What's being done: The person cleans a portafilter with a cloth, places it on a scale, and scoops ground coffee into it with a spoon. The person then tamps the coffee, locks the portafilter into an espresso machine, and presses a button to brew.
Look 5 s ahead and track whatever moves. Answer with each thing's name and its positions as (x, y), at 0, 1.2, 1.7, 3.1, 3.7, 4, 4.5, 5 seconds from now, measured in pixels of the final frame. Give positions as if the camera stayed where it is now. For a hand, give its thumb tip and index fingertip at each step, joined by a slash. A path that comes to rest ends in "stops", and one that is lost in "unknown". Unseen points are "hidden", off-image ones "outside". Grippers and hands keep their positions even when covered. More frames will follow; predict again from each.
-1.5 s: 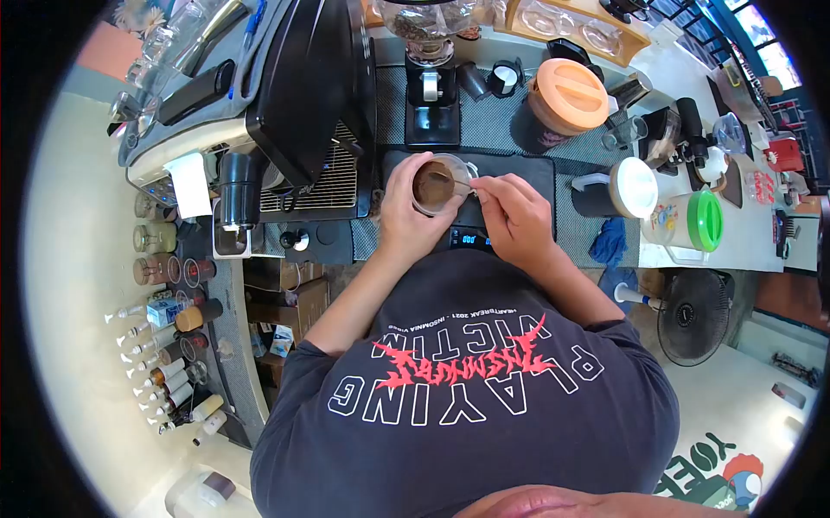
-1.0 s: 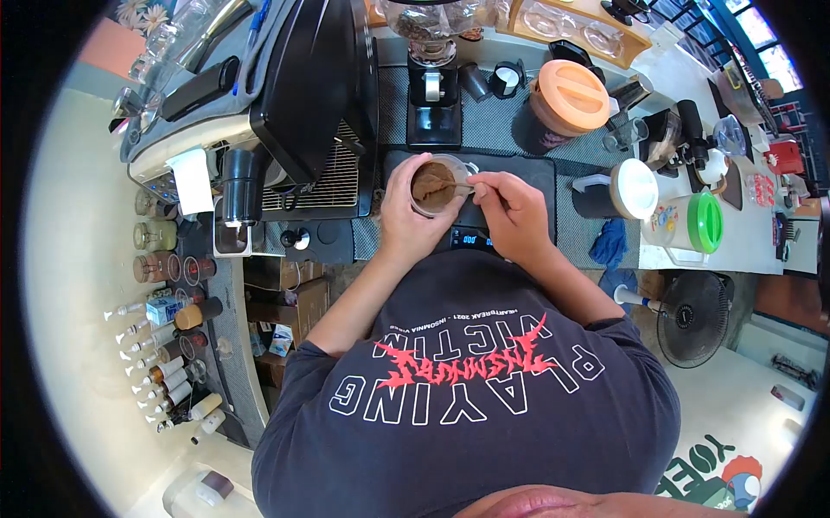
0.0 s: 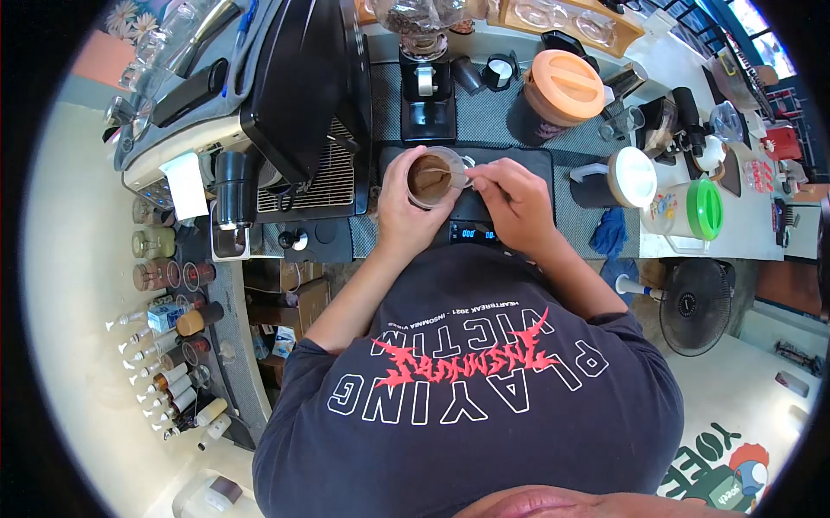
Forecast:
metal spoon: (450, 171) (478, 168) (476, 168) (459, 186) (456, 189) (461, 184) (475, 169) (481, 171)
left hand: (453, 193)/(421, 149) (441, 208)/(418, 172) (440, 206)/(419, 169) (453, 201)/(429, 156) (454, 198)/(429, 154) (454, 201)/(429, 157) (446, 203)/(422, 165) (437, 204)/(413, 167)
right hand: (482, 177)/(474, 170) (500, 163)/(493, 163) (493, 176)/(487, 168) (477, 181)/(469, 181) (472, 185)/(464, 182) (480, 176)/(471, 175) (499, 164)/(492, 163) (496, 171)/(492, 167)

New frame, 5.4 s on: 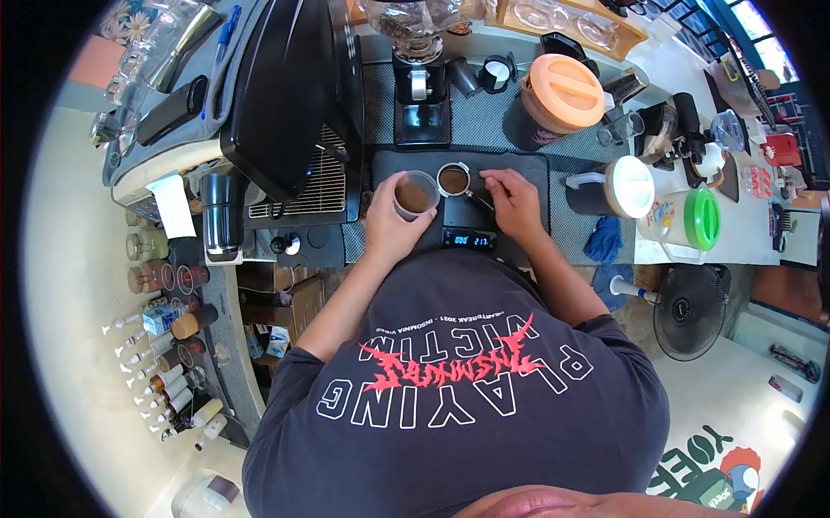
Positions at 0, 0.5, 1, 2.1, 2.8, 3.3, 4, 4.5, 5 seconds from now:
metal spoon: (473, 175) (472, 178) (442, 197) (441, 188) (455, 189) (475, 179) (477, 170) (452, 183) (448, 196)
left hand: (430, 212)/(404, 174) (430, 212)/(405, 173) (441, 210)/(421, 168) (441, 210)/(419, 167) (442, 212)/(416, 168) (427, 206)/(399, 169) (426, 204)/(399, 166) (433, 210)/(411, 170) unknown
right hand: (490, 181)/(485, 173) (494, 174)/(486, 174) (455, 198)/(449, 192) (464, 195)/(455, 188) (480, 182)/(470, 182) (493, 178)/(487, 177) (500, 174)/(494, 170) (482, 182)/(475, 177) (463, 190)/(457, 189)

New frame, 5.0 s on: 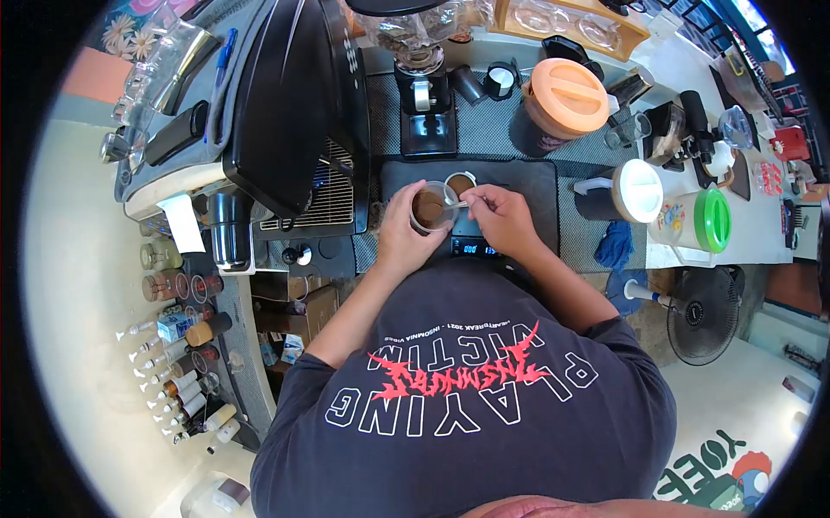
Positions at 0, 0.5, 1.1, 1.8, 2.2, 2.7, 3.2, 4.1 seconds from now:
clear plastic cup of ground coffee: (422, 203) (418, 202) (421, 201) (438, 199) (427, 202) (419, 203) (422, 200) (431, 181)
metal spoon: (454, 206) (481, 182) (480, 182) (453, 200) (478, 183) (482, 184) (485, 181) (454, 184)
right hand: (469, 200)/(463, 199) (500, 181)/(494, 178) (498, 186)/(493, 180) (465, 196)/(461, 191) (499, 182)/(492, 179) (499, 187)/(494, 182) (505, 180)/(500, 175) (475, 189)/(469, 169)

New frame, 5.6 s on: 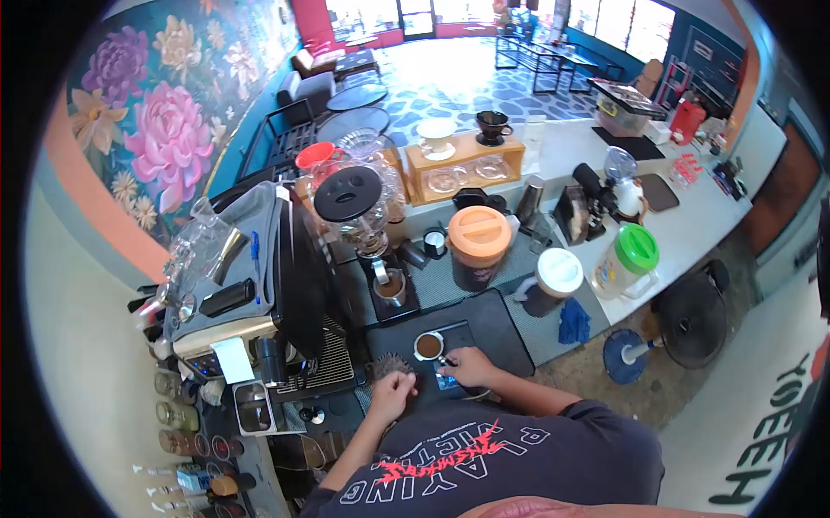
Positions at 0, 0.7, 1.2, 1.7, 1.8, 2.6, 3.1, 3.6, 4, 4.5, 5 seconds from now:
portafilter with black handle: (432, 350) (363, 437) (332, 443) (325, 437) (326, 439) (327, 442) (325, 439) (325, 443) (325, 445) (325, 444) (324, 452)
steel tamper with black handle: (311, 414) (311, 414) (308, 416) (318, 429) (316, 433) (317, 435) (317, 430) (312, 439) (324, 432) (322, 433) (314, 415)
left hand: (411, 376)/(411, 388) (377, 461)/(380, 470) (351, 460)/(353, 472) (346, 455)/(346, 465) (346, 454)/(345, 464) (340, 452)/(349, 464) (337, 451)/(348, 463) (331, 451)/(347, 464) (330, 452)/(346, 463) (328, 451)/(344, 464) (335, 476)/(338, 482)
right hand: (439, 372)/(449, 367) (364, 461)/(376, 461) (306, 421)/(300, 410) (317, 437)/(313, 427) (315, 440)/(310, 429) (316, 439)/(309, 431) (314, 432)/(309, 423) (312, 444)/(308, 435) (327, 437)/(323, 427) (321, 438)/(324, 431) (310, 416)/(318, 406)

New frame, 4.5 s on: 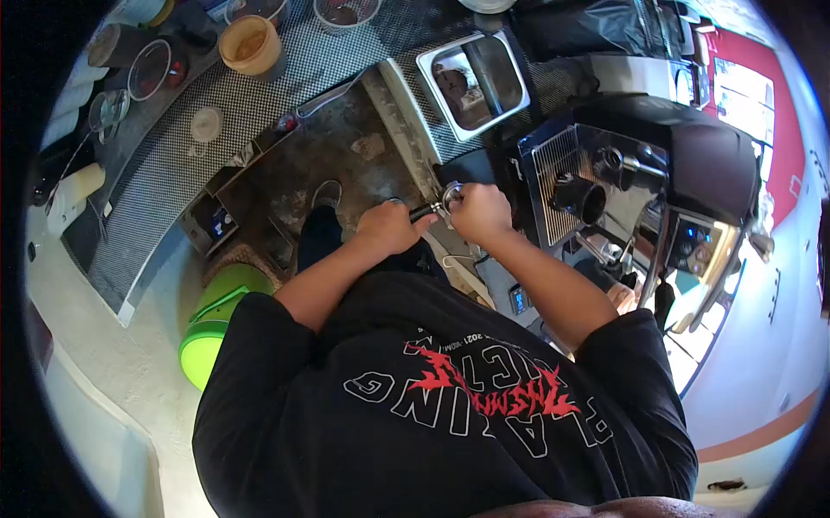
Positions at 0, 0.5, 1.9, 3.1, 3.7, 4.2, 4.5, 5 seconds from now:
portafilter with black handle: (440, 205) (423, 204) (620, 205) (603, 274) stops
black digital scale: (521, 298) (521, 298) (521, 298) (542, 290) (543, 270) (548, 233) (544, 214) (546, 213)
steel tamper with black handle: (455, 198) (474, 176) (483, 188) stops
small black pitcher: (580, 197) (580, 197) (580, 197) (585, 202) (599, 214) (595, 210) (600, 219) (600, 219)
left hand: (436, 220)/(403, 225) (390, 233)/(369, 228) (452, 313)/(457, 298) (565, 203)/(554, 188) (585, 212)/(577, 204) (574, 209)/(566, 193) (559, 205)/(544, 178) (553, 197)/(548, 157)
right hand: (454, 205)/(461, 203) (474, 174)/(487, 179) (634, 186)/(627, 176) (518, 293)/(545, 308) (521, 281)/(565, 285) (536, 227)/(573, 246) (531, 234)/(551, 232) (533, 237)/(552, 233)

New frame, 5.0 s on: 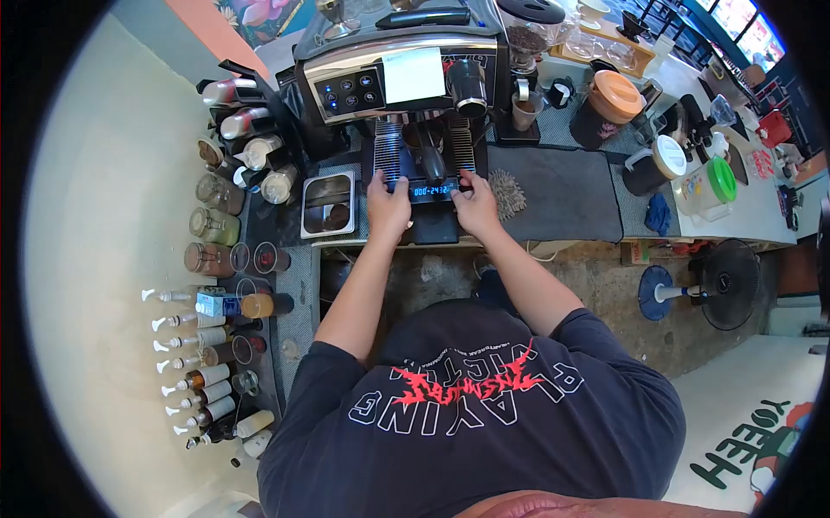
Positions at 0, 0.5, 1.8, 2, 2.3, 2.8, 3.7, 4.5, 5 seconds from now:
shaggy gray cleaning cloth: (504, 194) (504, 194) (497, 193) (494, 196) (511, 186) (533, 173) (588, 186) (583, 162) (514, 221)
left hand: (400, 177)/(379, 171) (346, 107)/(301, 98) (410, 283)/(405, 275) (431, 275)/(428, 268) (485, 249)/(482, 235) (497, 247)/(494, 232) (513, 174)/(507, 152) (534, 193)/(524, 167) (504, 246)/(499, 224)
right hand: (452, 193)/(462, 172) (461, 187)/(471, 180) (484, 212)/(495, 198) (489, 210)/(491, 196) (521, 196)/(522, 187) (524, 178)/(524, 160) (592, 158)/(604, 155) (575, 161)/(584, 152) (514, 216)/(505, 215)

